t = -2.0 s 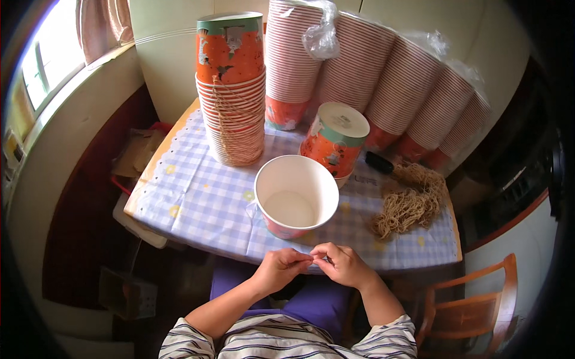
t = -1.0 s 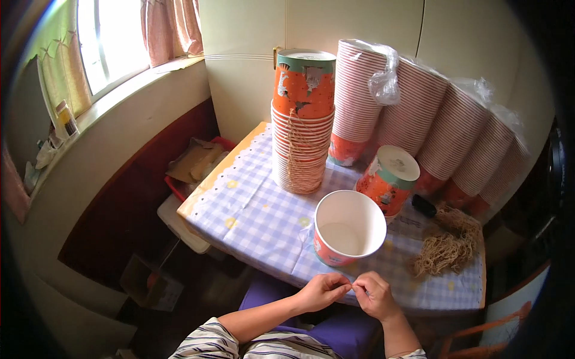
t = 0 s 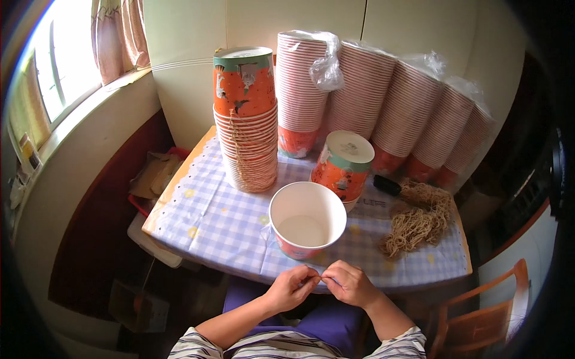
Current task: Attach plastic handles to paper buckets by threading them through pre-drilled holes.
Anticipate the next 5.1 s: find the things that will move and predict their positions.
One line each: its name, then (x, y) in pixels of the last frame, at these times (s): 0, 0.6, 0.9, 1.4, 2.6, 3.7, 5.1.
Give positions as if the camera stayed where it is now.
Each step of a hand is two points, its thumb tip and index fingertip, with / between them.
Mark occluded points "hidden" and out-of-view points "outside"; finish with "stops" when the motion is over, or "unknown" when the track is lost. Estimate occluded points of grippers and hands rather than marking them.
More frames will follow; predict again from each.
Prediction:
open orange paper bucket with white inside: (307, 219) (307, 219) (307, 219) (335, 229) (336, 228) (334, 231) (331, 217)
short piece of tan twine: (321, 277) (349, 255) (350, 224) (359, 220) (312, 246) (321, 248) (317, 252)
left hand: (318, 280)/(316, 278) (283, 253)/(284, 250) (263, 217)/(273, 204) (304, 243)/(308, 237) (309, 257)/(307, 251) (303, 260)/(304, 262) (312, 261)/(312, 262)
right hand: (325, 279)/(326, 276) (351, 256)/(353, 255) (351, 224)/(352, 223) (361, 220)/(363, 219) (320, 246)/(319, 245) (341, 245)/(337, 237) (317, 261)/(319, 258)

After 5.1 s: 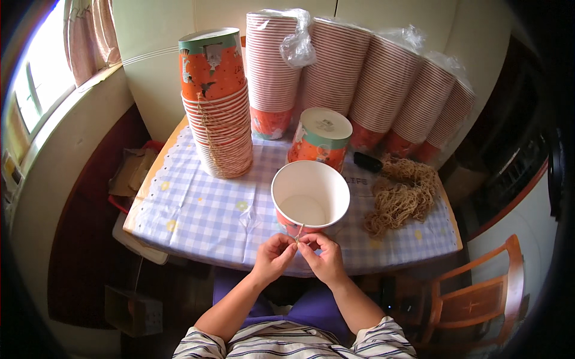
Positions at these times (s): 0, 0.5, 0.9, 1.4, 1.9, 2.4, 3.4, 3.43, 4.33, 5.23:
left hand: (295, 245)/(294, 246) (294, 242)/(293, 241) (296, 245)/(294, 243) (293, 245)/(292, 224) (291, 240)/(294, 233) (288, 235)/(289, 232) (292, 233)/(290, 237) stops
right hand: (300, 245)/(301, 242) (297, 239)/(298, 235) (297, 239)/(299, 237) (301, 247)/(303, 242) (303, 244)/(306, 239) (300, 236)/(303, 232) (299, 232)/(298, 228) (299, 232)/(298, 228) (299, 238)/(298, 231) (298, 233)/(298, 231)

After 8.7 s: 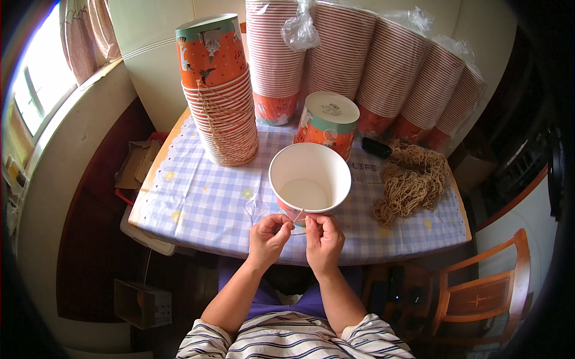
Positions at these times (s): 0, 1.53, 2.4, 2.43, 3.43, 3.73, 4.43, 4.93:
open orange paper bucket with white inside: (309, 181) (310, 181) (312, 183) (311, 183) (312, 182) (313, 183) (309, 186) (322, 185)
short piece of tan twine: (297, 220) (299, 219) (307, 219) (307, 219) (307, 218) (308, 218) (301, 239) (269, 237)
left hand: (289, 223)/(290, 222) (296, 231)/(295, 232) (301, 243)/(300, 242) (301, 244)/(300, 242) (301, 244)/(300, 243) (303, 245)/(301, 243) (279, 254)/(284, 253) (239, 246)/(245, 249)
right hand: (307, 218)/(310, 216) (301, 216)/(302, 215) (308, 213)/(309, 216) (308, 213)/(309, 216) (308, 212)/(309, 215) (308, 216)/(312, 221) (330, 210)/(328, 205) (366, 190)/(358, 184)

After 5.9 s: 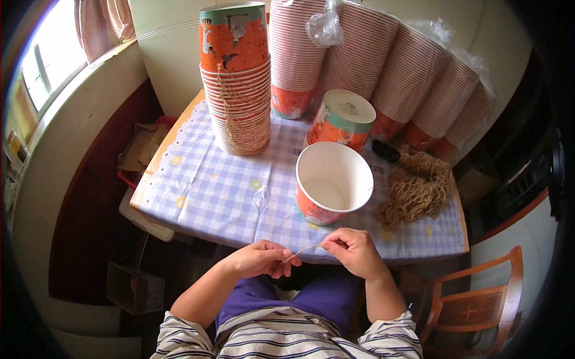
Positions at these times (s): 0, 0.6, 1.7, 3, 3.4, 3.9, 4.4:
short piece of tan twine: (304, 250) (303, 258) (300, 258) (314, 215) (348, 209) (326, 210) (331, 200)
left hand: (289, 248)/(297, 264) (301, 261)/(301, 270) (292, 259)/(295, 260) (275, 185)/(290, 171) (298, 203)/(301, 197) (300, 203)/(303, 196) (300, 199)/(305, 192)
right hand: (324, 243)/(326, 243) (295, 274)/(289, 240) (302, 262)/(304, 258) (319, 218)/(321, 216) (352, 212)/(353, 211) (331, 211)/(335, 207) (336, 201)/(338, 201)

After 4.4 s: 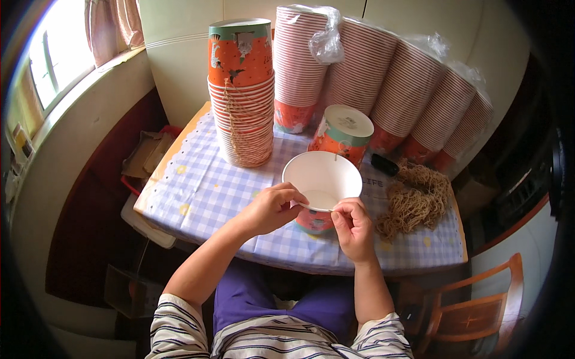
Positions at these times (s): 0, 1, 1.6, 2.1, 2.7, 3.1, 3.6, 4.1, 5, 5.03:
open orange paper bucket with white inside: (322, 189) (321, 191) (321, 200) stops
short piece of tan twine: (330, 211) (326, 219) (336, 231) (307, 220) (306, 226) (305, 228) (308, 227) (307, 235) (314, 235) (315, 235)
left hand: (300, 210)/(305, 203) (301, 217)/(302, 212) (298, 227)/(303, 220) (296, 230)/(304, 216) (300, 238)/(294, 231) (305, 236)/(298, 229) (305, 240)/(302, 239) (295, 254)/(297, 260) (295, 251)/(293, 249) (294, 249)/(292, 247)
right hand: (334, 212)/(336, 211) (329, 221)/(333, 221) (341, 232)/(344, 230) (314, 221)/(313, 220) (312, 226)/(312, 224) (311, 227)/(310, 225) (315, 225)/(308, 221) (316, 251)/(319, 246) (332, 246)/(334, 237) (334, 243)/(335, 235)

